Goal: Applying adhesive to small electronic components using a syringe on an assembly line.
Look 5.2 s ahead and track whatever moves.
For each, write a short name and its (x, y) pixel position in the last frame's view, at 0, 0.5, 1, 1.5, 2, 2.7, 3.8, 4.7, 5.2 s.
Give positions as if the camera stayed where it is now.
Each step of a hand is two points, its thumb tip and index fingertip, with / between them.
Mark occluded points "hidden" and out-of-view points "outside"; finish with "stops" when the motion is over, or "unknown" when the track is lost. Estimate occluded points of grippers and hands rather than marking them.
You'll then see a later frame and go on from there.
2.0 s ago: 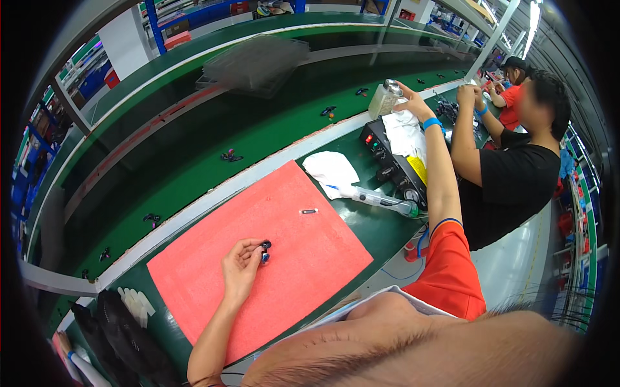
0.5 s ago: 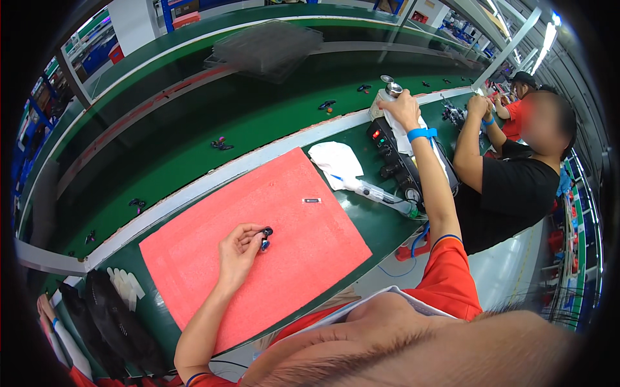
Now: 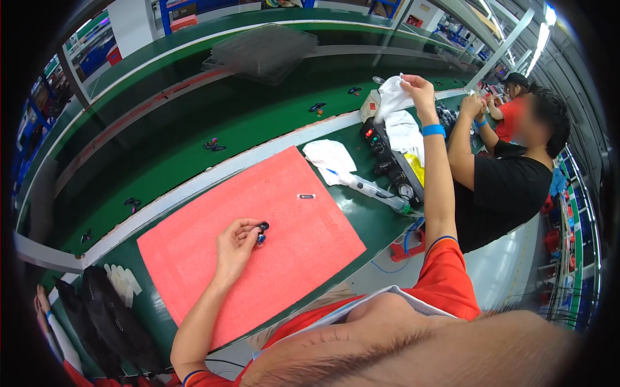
white wiping cloth: (391, 95) (390, 104) (392, 100) (395, 108) (355, 206) (288, 225) (287, 222) (292, 223) (285, 240)
dark blue earbud assembly: (262, 232) (263, 230) (265, 229) (262, 236) (261, 225) (254, 219) (265, 233) (270, 232) (269, 237)
right hand: (399, 82)/(400, 83) (386, 91)/(393, 88) (392, 84)/(395, 81) (405, 95)/(405, 93) (372, 198)/(364, 187) (287, 220)/(285, 212) (290, 213)/(289, 204) (287, 212)/(286, 204) (280, 229)/(276, 220)

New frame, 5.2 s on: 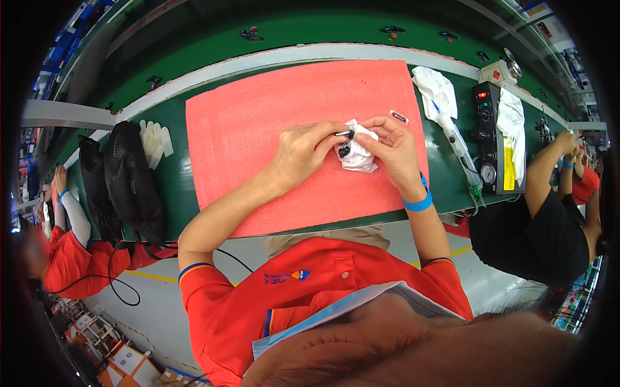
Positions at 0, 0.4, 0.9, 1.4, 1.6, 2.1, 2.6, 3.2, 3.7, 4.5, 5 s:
white wiping cloth: (358, 150) (359, 151) (360, 150) (356, 155) (373, 131) (358, 144) (396, 137) (515, 155) stops
glue syringe with blue tip: (459, 148) (459, 148) (459, 148) (459, 148) (459, 148) (459, 148) (459, 148) (459, 148) (459, 148) (470, 143) (466, 136)
dark blue earbud assembly: (345, 139) (351, 137) (349, 140) (345, 148) (334, 124) (332, 126) (354, 115) (319, 81) (266, 34) (240, 36) (240, 36)
left hand: (339, 137)/(342, 127) (338, 135)/(342, 127) (341, 139)/(344, 127) (337, 134)/(337, 129) (328, 120)/(330, 123) (326, 121)/(334, 125) (324, 120)/(327, 123) (295, 77)/(296, 74) (267, 32)/(262, 30) (452, 128)/(459, 124) (180, 65)/(192, 51)
right hand: (360, 137)/(360, 125) (360, 137)/(363, 124) (362, 135)/(363, 125) (361, 138)/(361, 130) (382, 123)/(383, 114) (362, 138)/(364, 128) (426, 136)/(431, 125) (530, 172)/(534, 167) (473, 174)/(457, 161) (482, 163)/(463, 150) (458, 149)/(443, 145)

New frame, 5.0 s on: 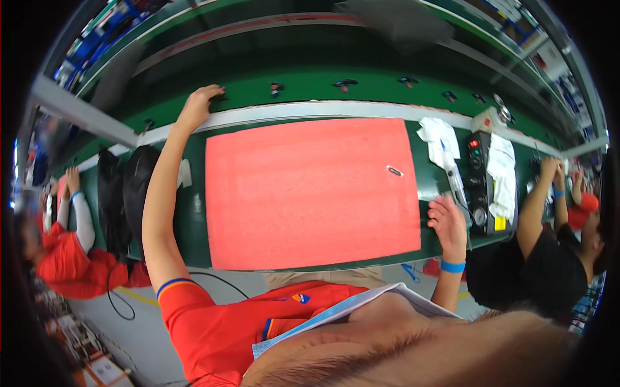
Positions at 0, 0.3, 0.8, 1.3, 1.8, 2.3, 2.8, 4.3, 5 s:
small black cover strip: (394, 171) (394, 171) (394, 171) (394, 167) (394, 148) (370, 164) (382, 163) (374, 165) (362, 171)
dark blue earbud assembly: (218, 97) (227, 91) (326, 141) (356, 176) (353, 172) (350, 167) (348, 165) (348, 165) (350, 170)
left hand: (208, 101)/(220, 90) (219, 94)/(221, 88) (304, 132)/(315, 131) (353, 168)/(360, 166) (353, 178)/(354, 165) (353, 178)/(353, 162) (351, 174)/(351, 159) (348, 172)/(351, 157) (348, 176)/(354, 164)
right hand: (453, 198)/(439, 195) (414, 179)/(417, 169) (399, 176)/(402, 168) (395, 170)/(399, 169) (394, 155)/(389, 149) (384, 160)/(376, 159) (386, 164)/(380, 152) (381, 168)/(379, 163) (371, 175)/(370, 169)

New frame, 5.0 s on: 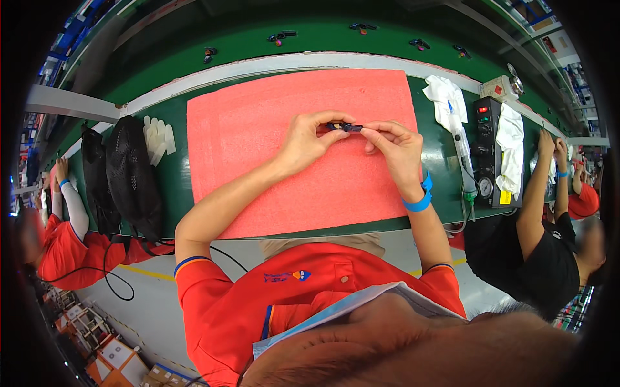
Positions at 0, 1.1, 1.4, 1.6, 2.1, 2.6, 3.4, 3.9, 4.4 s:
small black cover strip: (357, 128) (360, 129) (362, 138) (363, 142) (365, 145) (368, 145) (358, 135) (360, 142) (358, 133)
dark blue earbud assembly: (344, 127) (344, 131) (345, 138) (346, 140) (348, 143) (349, 144) (342, 133) (345, 138) (345, 137)
left hand: (342, 133)/(349, 120) (349, 140)/(351, 126) (350, 143)/(355, 130) (350, 146)/(357, 133) (353, 149)/(358, 135) (356, 151)/(360, 137) (351, 143)/(352, 131) (354, 144)/(357, 133) (344, 126)/(353, 139)
right hand: (368, 132)/(366, 126) (367, 133)/(367, 126) (369, 141)/(370, 132) (369, 146)/(372, 136) (368, 149)/(371, 140) (371, 147)/(374, 140) (361, 142)/(361, 138) (367, 144)/(371, 138) (368, 138)/(365, 124)

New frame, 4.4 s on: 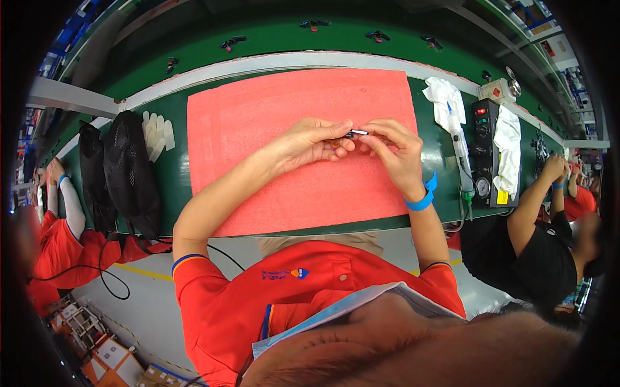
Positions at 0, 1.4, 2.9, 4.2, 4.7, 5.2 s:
glue syringe with blue tip: (459, 150) (459, 150) (485, 126) (414, 169) (415, 168) (426, 163)
small black cover strip: (359, 132) (341, 109) stops
dark blue earbud assembly: (347, 135) (329, 105) stops
dark blue earbud assembly: (232, 43) (232, 43) (339, 131) (344, 132) stops
left hand: (346, 124)/(355, 137) (327, 101)/(321, 92) (327, 128)/(324, 127) (330, 137)/(330, 136) unknown
right hand: (369, 137)/(366, 123) (476, 187)/(460, 170) (479, 113)/(475, 93) (371, 146)/(382, 131) (373, 147)/(383, 131) (386, 147)/(398, 125)

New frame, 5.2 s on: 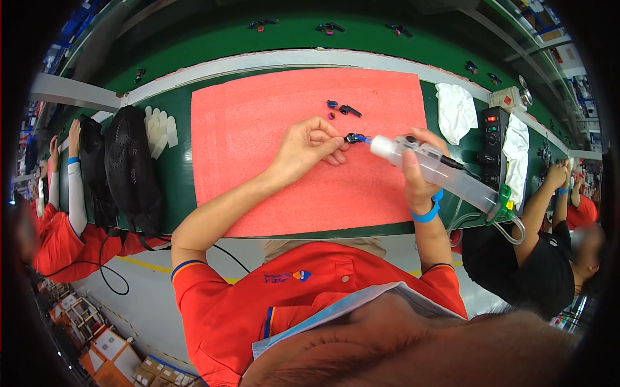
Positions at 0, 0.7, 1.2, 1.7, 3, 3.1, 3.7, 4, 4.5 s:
glue syringe with blue tip: (436, 171) (424, 187) (418, 184) (419, 183) (442, 155) (442, 158) (425, 178) (421, 178) (416, 180)
dark blue earbud assembly: (355, 138) (342, 144) (343, 146) (344, 145) (234, 19) (236, 43) stops
dark blue earbud assembly: (262, 23) (262, 23) (262, 23) (262, 23) (262, 23) (262, 23) (355, 132) stops
left hand: (339, 139)/(338, 137) (336, 141)/(344, 137) (337, 143)/(343, 138) (339, 140)/(345, 136) (241, 17)/(243, 13) (252, 25)/(252, 22) (336, 135)/(335, 134) stops
right hand: (396, 153)/(410, 132) (384, 165)/(398, 147) (383, 165)/(391, 147) (380, 162)/(390, 144) (422, 145)/(434, 110) (423, 149)/(434, 113) (388, 160)/(403, 136) (382, 159)/(395, 138) (381, 161)/(390, 140)

